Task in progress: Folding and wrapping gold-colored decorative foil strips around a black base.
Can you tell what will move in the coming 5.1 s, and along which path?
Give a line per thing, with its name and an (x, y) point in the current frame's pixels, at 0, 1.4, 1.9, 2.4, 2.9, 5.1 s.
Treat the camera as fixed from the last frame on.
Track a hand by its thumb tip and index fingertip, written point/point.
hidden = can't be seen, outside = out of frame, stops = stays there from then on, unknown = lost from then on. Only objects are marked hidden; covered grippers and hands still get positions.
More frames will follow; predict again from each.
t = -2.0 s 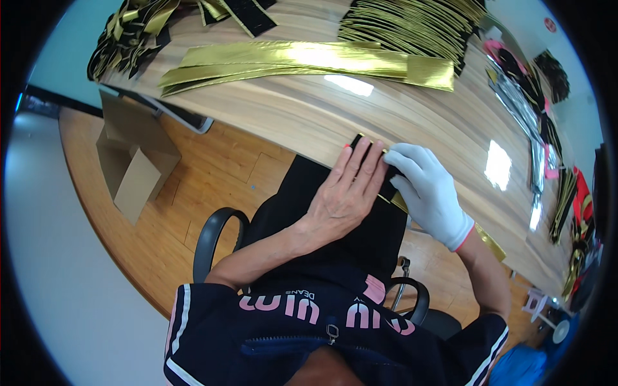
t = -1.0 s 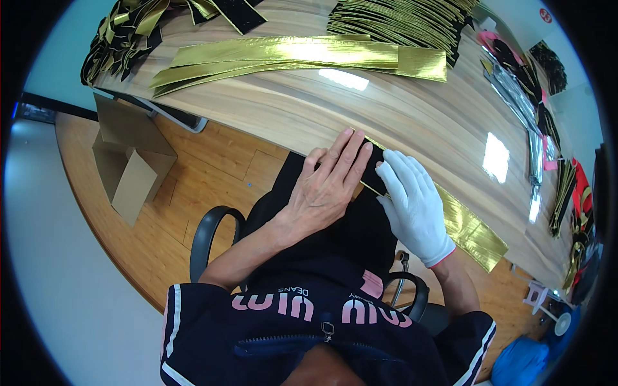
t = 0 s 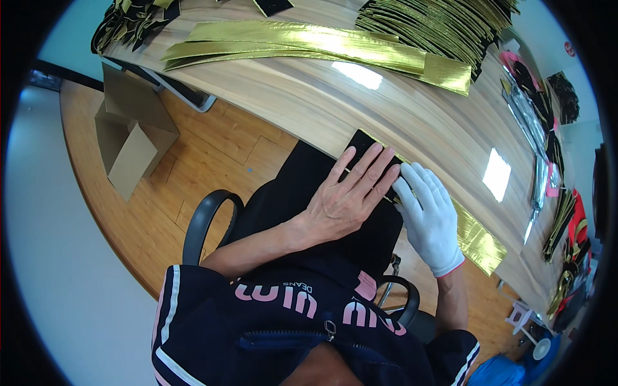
gold foil strip with black backing: (425, 198) (429, 201) (432, 205) (412, 188) stops
left hand: (370, 195)/(393, 165) (378, 195)/(402, 169) (362, 186)/(395, 165) (366, 187)/(396, 164) (366, 188)/(391, 157) (358, 190)/(394, 172)
right hand: (402, 206)/(398, 179) (398, 246)/(397, 238) (466, 265)/(469, 255) (444, 228)/(456, 216) (417, 217)/(428, 201) (411, 217)/(452, 184)

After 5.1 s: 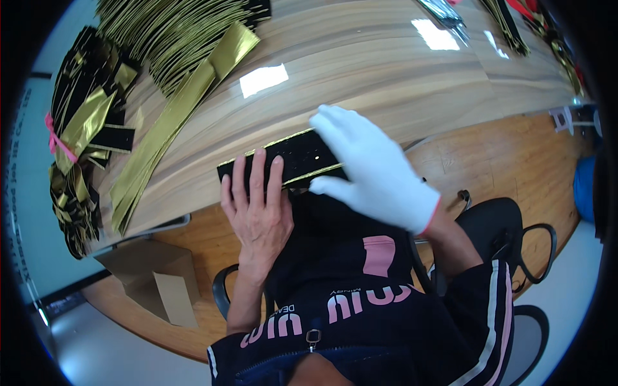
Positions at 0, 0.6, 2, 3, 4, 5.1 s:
left hand: (277, 194)/(275, 159) (283, 188)/(280, 156) (282, 184)/(297, 154) (233, 159)/(220, 137) (246, 153)/(230, 134) (232, 158)/(227, 140)
right hand: (320, 177)/(320, 115) (281, 216)/(279, 153) (367, 156)/(361, 145) unknown

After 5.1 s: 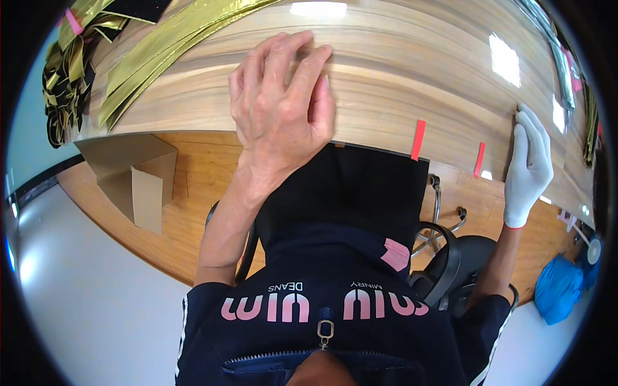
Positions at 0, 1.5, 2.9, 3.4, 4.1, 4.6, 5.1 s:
gold foil strip with black backing: (179, 29) (179, 29) (268, 42) (384, 115) (383, 122) (382, 119) (367, 127)
left hand: (319, 81)/(326, 56) (322, 82)/(326, 61) (389, 90)/(423, 57) (384, 151)/(384, 114) (264, 141)/(258, 125) (257, 140)/(250, 120) (254, 152)/(242, 116)
right hand: (521, 127)/(520, 111) (510, 126)/(509, 117) (526, 155)/(531, 131) (522, 176)/(526, 145) (368, 143)/(339, 88) (387, 136)/(361, 107) (387, 140)/(355, 121)

